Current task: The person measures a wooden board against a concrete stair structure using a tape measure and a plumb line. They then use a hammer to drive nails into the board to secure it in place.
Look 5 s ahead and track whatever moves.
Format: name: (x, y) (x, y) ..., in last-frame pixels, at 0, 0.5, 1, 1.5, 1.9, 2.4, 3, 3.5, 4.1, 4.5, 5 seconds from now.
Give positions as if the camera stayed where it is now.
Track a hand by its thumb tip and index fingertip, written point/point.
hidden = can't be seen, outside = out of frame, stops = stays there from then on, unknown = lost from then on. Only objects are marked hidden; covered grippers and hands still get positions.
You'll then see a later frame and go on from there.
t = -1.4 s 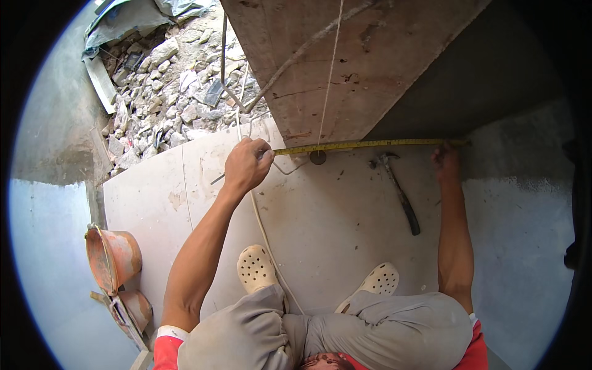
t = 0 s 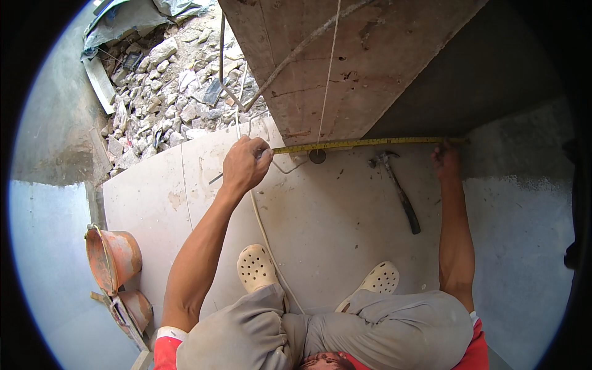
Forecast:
yellow tape measure: (361, 142) (361, 142) (360, 142) (361, 142) (361, 142) (359, 160) (304, 148) (239, 222) (263, 235) (241, 210) (215, 191)
right hand: (444, 139)/(444, 139) (445, 139)/(444, 138) (445, 139)/(443, 137) (445, 140)/(444, 138) (445, 139)/(444, 138) (451, 149)/(447, 146) (375, 242)/(367, 156) (299, 259)/(295, 229) (371, 251)/(367, 233) (432, 222)/(430, 207) (425, 178)/(428, 169)

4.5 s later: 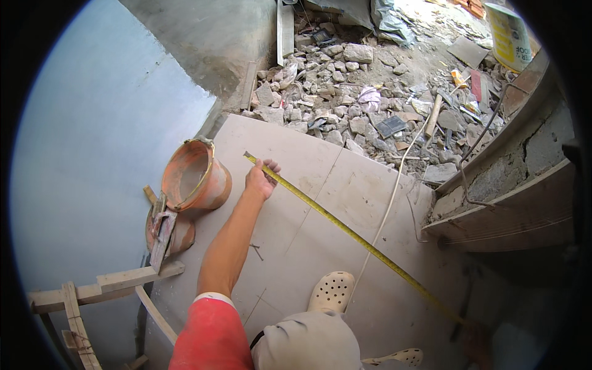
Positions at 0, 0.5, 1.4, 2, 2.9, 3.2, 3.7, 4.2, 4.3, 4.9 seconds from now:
yellow tape measure: (361, 240) (351, 210) (381, 199) (388, 200) (389, 198) (390, 198) (389, 202) stops
left hand: (255, 160)/(268, 161) (261, 153)/(271, 155) (268, 143)/(276, 145) (267, 143)/(273, 145) stops
right hand: (466, 340)/(472, 328) (484, 305)/(490, 299) (488, 263)/(489, 263) (484, 268)/(485, 274) (478, 273)/(478, 279) (477, 276)/(476, 283) (474, 281)/(472, 287) (472, 281)/(470, 287) (473, 279)/(472, 285) (475, 280)/(475, 288)

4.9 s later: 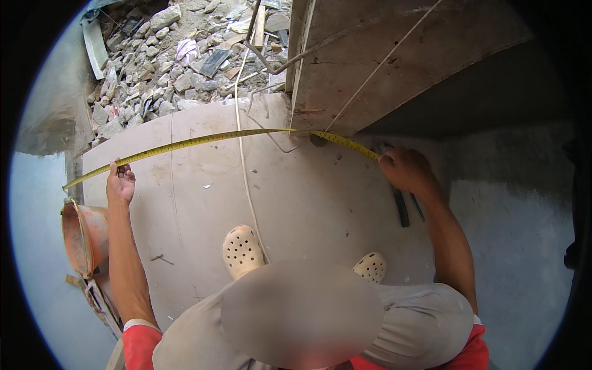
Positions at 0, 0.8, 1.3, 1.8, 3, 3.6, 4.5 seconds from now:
right hand: (385, 157)/(392, 164) (536, 133)/(535, 139) unknown

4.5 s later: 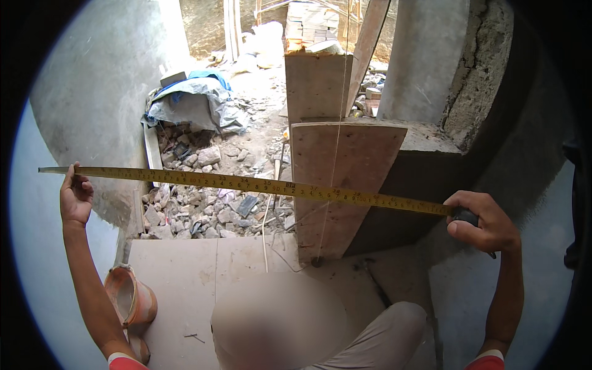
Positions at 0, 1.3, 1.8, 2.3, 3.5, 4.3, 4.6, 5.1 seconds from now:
yellow tape measure: (264, 186) (211, 123) (202, 102) (160, 112) (220, 94) (249, 90) (275, 278) (323, 273)
left hand: (71, 167)/(77, 163) (118, 156)/(122, 157) (105, 140)/(109, 142) (109, 135)/(111, 138) (105, 138)/(108, 139) (86, 152)/(92, 147) (87, 180)/(92, 179) (159, 218)/(170, 213)

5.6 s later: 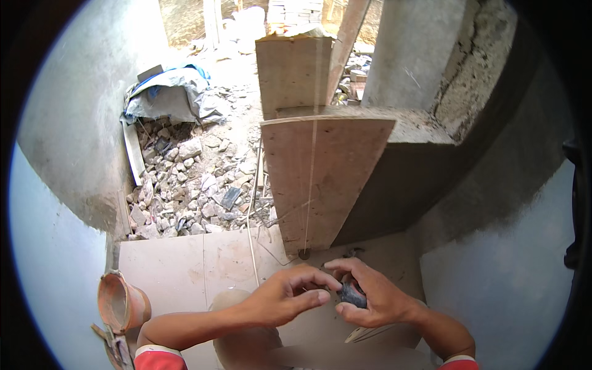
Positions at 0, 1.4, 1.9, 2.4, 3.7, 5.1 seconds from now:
claw hammer with black handle: (354, 253) (354, 253) (354, 253) hidden (527, 81) (325, 106)
left hand: (326, 297)/(335, 286) (221, 164)/(226, 158) (266, 154)/(275, 133) (293, 168)/(289, 137) (263, 149)/(271, 140) (281, 164)/(292, 144)
right hand: (341, 311)/(332, 264) (365, 319)/(371, 315) (373, 305)/(378, 300) (418, 312)/(428, 307) unknown

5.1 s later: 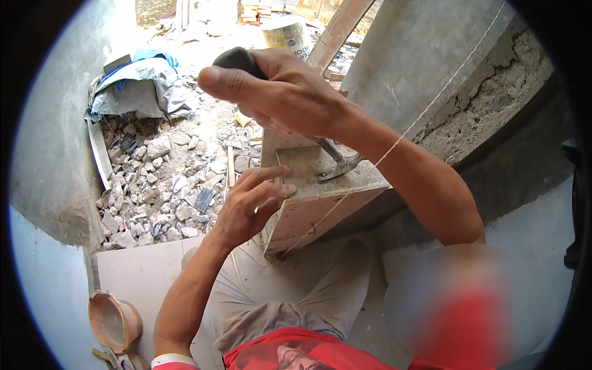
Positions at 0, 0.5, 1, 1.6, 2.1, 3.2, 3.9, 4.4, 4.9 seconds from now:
claw hammer with black handle: (316, 139) (311, 144) (356, 111) (364, 113) (373, 111) (397, 133) (391, 123) (414, 120) (433, 126)
left hand: (278, 203)/(292, 190) (273, 202)/(290, 189) (269, 204)/(290, 189) (270, 204)/(288, 188) (269, 203)/(285, 188) (264, 204)/(280, 189) stops
right hand: (205, 75)/(241, 104) (199, 85)/(233, 103) (365, 15)/(357, 57) (405, 29)/(382, 62) (427, 30)/(396, 59) (348, 92)/(358, 101) (348, 72)/(361, 85) (404, 64)/(416, 90) (431, 62)/(440, 93)

